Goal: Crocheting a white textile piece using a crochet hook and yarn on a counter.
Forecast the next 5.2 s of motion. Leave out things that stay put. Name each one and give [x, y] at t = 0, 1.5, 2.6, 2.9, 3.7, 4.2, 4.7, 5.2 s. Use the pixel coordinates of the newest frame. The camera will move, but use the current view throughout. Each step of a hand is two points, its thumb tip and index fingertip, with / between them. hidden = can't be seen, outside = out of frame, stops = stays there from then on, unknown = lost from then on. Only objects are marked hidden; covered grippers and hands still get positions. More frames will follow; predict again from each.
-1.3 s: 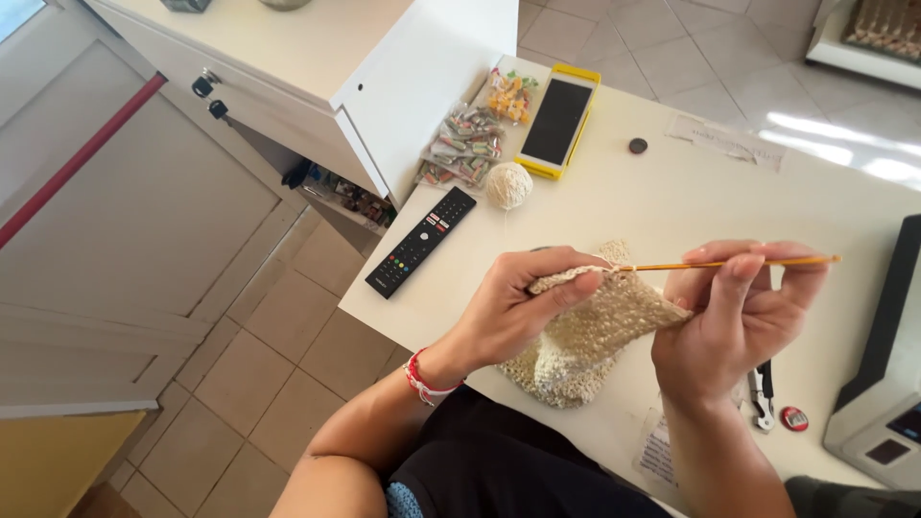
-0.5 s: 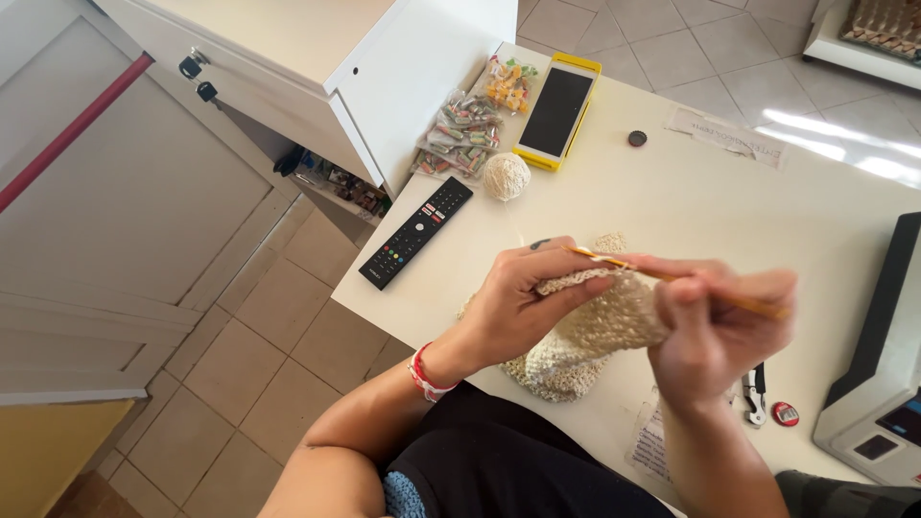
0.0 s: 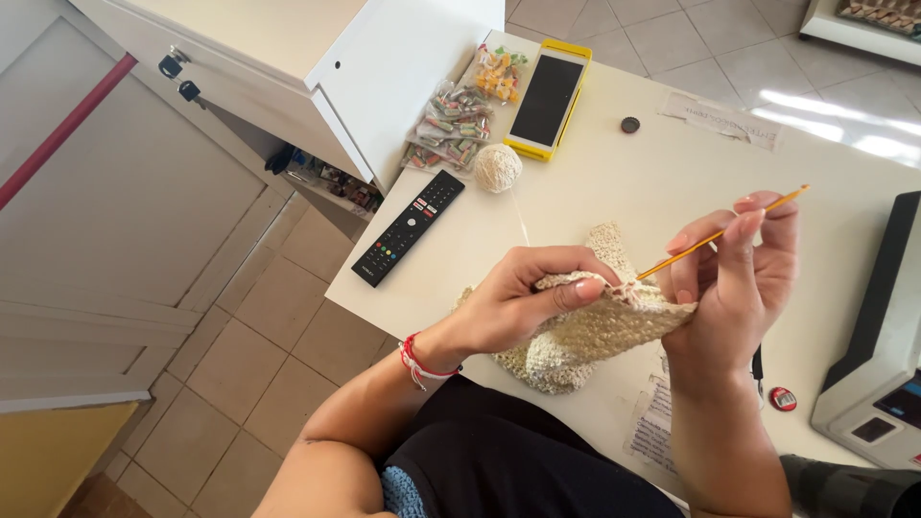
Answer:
orange crochet hook: [719, 235] [717, 251] [719, 235] [683, 223] [644, 271] [681, 251] [680, 267] [726, 247]
cream crocheted textile piece: [593, 325] [579, 316] [590, 321] [583, 313] [571, 317] [578, 315] [588, 323] [605, 331]
small cream yarn ball: [497, 167] [497, 167] [497, 167] [497, 167] [497, 167] [497, 167] [497, 167] [487, 193]
left hand: [600, 288]/[617, 293] [585, 263]/[594, 271] [589, 286]/[610, 284] [578, 256]/[588, 266] [586, 264]/[589, 251] [579, 260]/[579, 239] [606, 296]/[616, 268] [604, 321]/[625, 308]
right hand: [754, 216]/[739, 217] [733, 248]/[759, 240] [745, 219]/[751, 215] [716, 199]/[714, 217] [648, 276]/[670, 272] [710, 242]/[725, 261] [707, 268]/[715, 265] [757, 232]/[753, 227]

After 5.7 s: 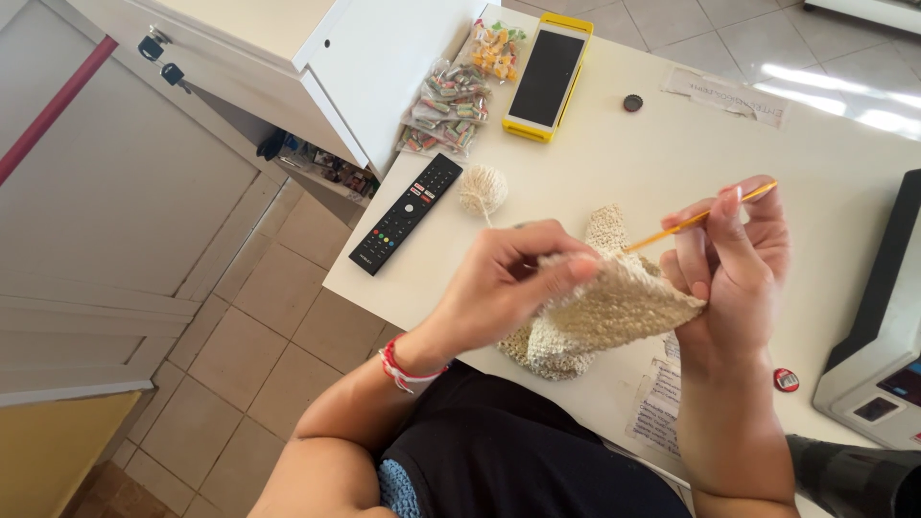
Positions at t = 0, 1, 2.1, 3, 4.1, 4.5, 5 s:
orange crochet hook: [699, 219] [673, 263] [730, 240] [709, 209] [642, 231] [672, 208] [687, 248]
cream crocheted textile piece: [600, 307] [586, 306] [602, 315] [579, 310] [565, 315] [575, 304] [580, 306]
left hand: [592, 268]/[601, 270] [594, 268]/[611, 251] [600, 296]/[614, 280] [584, 267]/[603, 256] [587, 264]/[606, 251] [574, 249]/[582, 244] [569, 244]/[576, 227]
right hand: [726, 193]/[727, 215] [689, 267]/[714, 266] [766, 229]/[760, 231] [740, 189]/[736, 200] [672, 225]/[651, 232] [701, 196]/[675, 211] [707, 238]/[723, 254]

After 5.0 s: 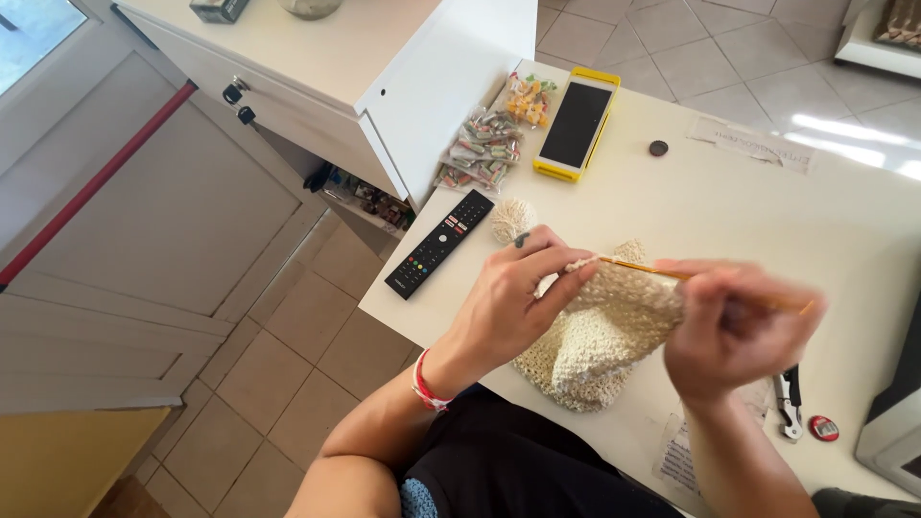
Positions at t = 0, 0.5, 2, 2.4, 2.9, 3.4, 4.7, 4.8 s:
orange crochet hook: [699, 281] [715, 267] [732, 282] [721, 275] [677, 345] [718, 298] [767, 307] [775, 304]
cream crocheted textile piece: [597, 331] [600, 324] [632, 350] [622, 334] [607, 332] [620, 336] [652, 352] [653, 351]
left hand: [588, 272]/[594, 258] [593, 274]/[609, 268] [616, 333]/[641, 343] [603, 292]/[612, 288] [595, 279]/[598, 267] [613, 306]/[604, 318] [649, 344]/[658, 342] [648, 345]/[642, 352]
right hand: [717, 271]/[733, 287] [743, 270]/[756, 267] [767, 255]/[760, 247] [763, 261]/[767, 280] [677, 349]/[693, 349] [757, 300]/[771, 296] [814, 298]/[812, 297] [826, 293]/[820, 293]

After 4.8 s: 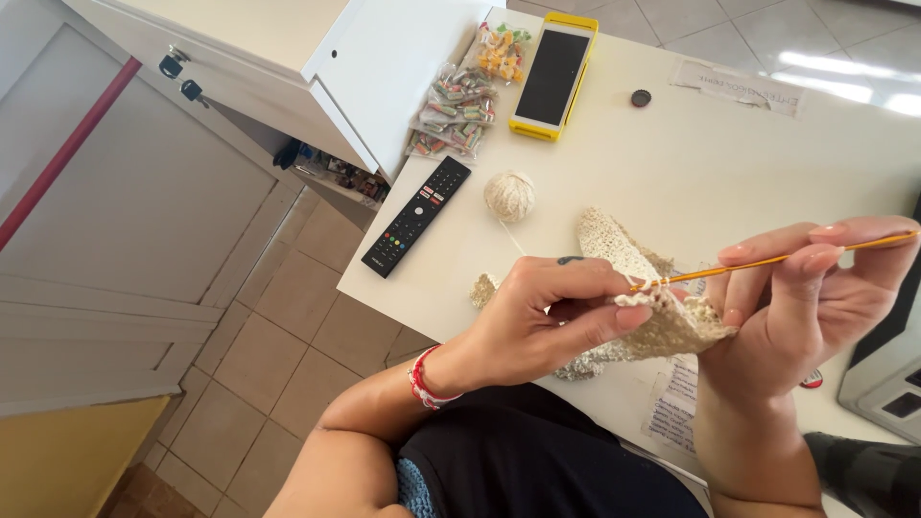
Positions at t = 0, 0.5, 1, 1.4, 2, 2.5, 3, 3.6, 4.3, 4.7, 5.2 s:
orange crochet hook: [773, 260] [753, 240] [748, 232] [772, 249] [780, 262] [743, 249] [674, 300] [683, 266] [695, 234] [696, 296] [689, 282]
cream crocheted textile piece: [643, 319] [621, 322] [616, 303] [618, 303] [621, 305] [603, 302] [584, 300] [607, 305] [613, 305] [605, 304] [607, 318]
left hand: [637, 315]/[631, 321] [618, 307]/[637, 313] [611, 266]/[626, 251] [612, 266]/[624, 251] [611, 267]/[621, 251] [580, 242]/[602, 227] [572, 234]/[587, 213] [609, 271]/[620, 252] [603, 270]/[619, 236] [597, 242]/[596, 234] [604, 271]/[618, 250]
right hand: [828, 246]/[821, 245] [801, 211]/[799, 206] [798, 222]/[802, 226] [820, 240]/[820, 246] [834, 249]/[836, 256] [783, 243]/[800, 243] [672, 302]/[727, 326] [717, 278]/[738, 265] [740, 215]/[747, 239] [702, 297]/[702, 296] [704, 282]/[718, 277]

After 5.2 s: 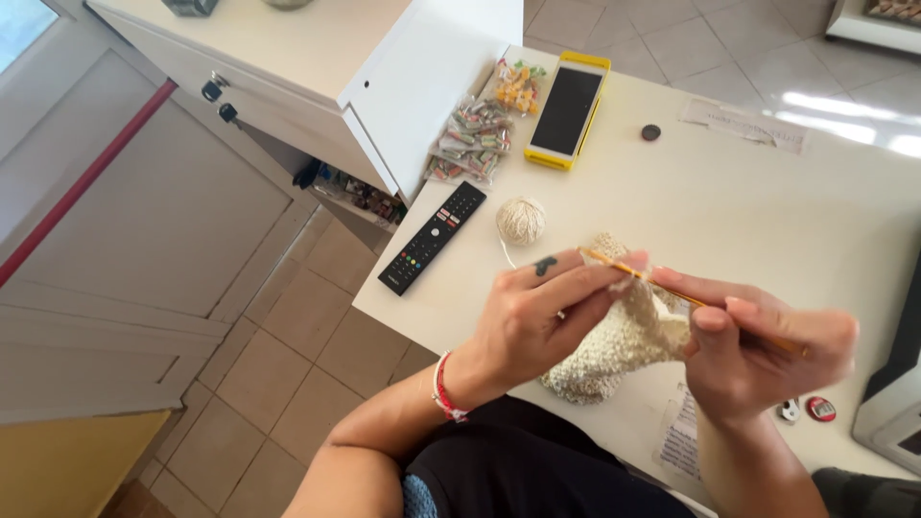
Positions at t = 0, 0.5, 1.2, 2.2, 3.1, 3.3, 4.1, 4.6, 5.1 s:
orange crochet hook: [695, 302] [740, 257] [679, 219] [670, 235] [698, 239] [691, 253] [633, 319] [621, 292] [719, 271]
cream crocheted textile piece: [616, 334] [614, 340] [589, 291] [550, 293] [567, 282] [569, 288] [561, 290] [569, 296] [588, 292]
left hand: [614, 288]/[628, 269] [607, 313]/[627, 308] [594, 226]/[600, 213] [585, 214]/[589, 219] [578, 241]/[578, 242] [581, 247]/[581, 247] [563, 251]/[568, 242] [585, 271]/[601, 247] [590, 269]/[599, 262]
right hand: [710, 302]/[722, 298] [781, 234]/[776, 236] [703, 209]/[704, 226] [623, 229]/[598, 171] [687, 225]/[699, 239] [681, 233]/[687, 253] [605, 272]/[625, 299] [600, 267]/[614, 292] [699, 263]/[725, 273]

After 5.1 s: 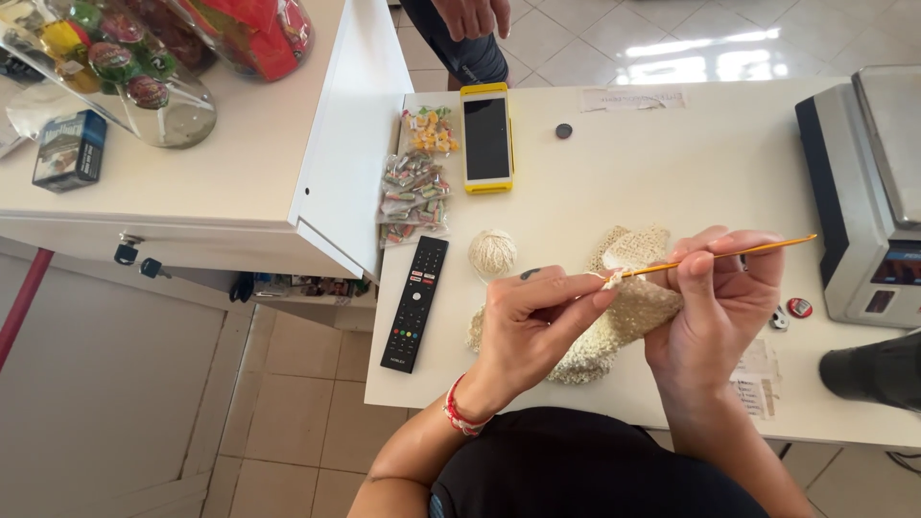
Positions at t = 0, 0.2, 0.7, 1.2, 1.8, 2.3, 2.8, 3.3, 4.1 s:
orange crochet hook: [715, 256] [730, 250] [713, 279] [674, 291] [730, 261] [704, 250] [715, 270] [684, 320] [671, 276]
cream crocheted textile piece: [613, 317] [610, 317] [608, 308] [605, 323] [604, 327] [595, 313] [592, 315] [587, 314] [599, 315]
left hand: [606, 296]/[611, 286] [599, 296]/[606, 284] [589, 264]/[597, 249] [608, 306]/[605, 293] [599, 314]/[610, 314] [594, 286]/[599, 273] [592, 286]/[595, 269] [585, 282]/[584, 272] [601, 292]/[605, 285]
right hand: [698, 257]/[718, 254] [728, 244]/[746, 237] [690, 267]/[724, 272] [652, 287]/[682, 285] [725, 255]/[730, 258] [702, 240]/[714, 244] [698, 251]/[716, 268] [654, 294]/[687, 313] [654, 267]/[683, 273]

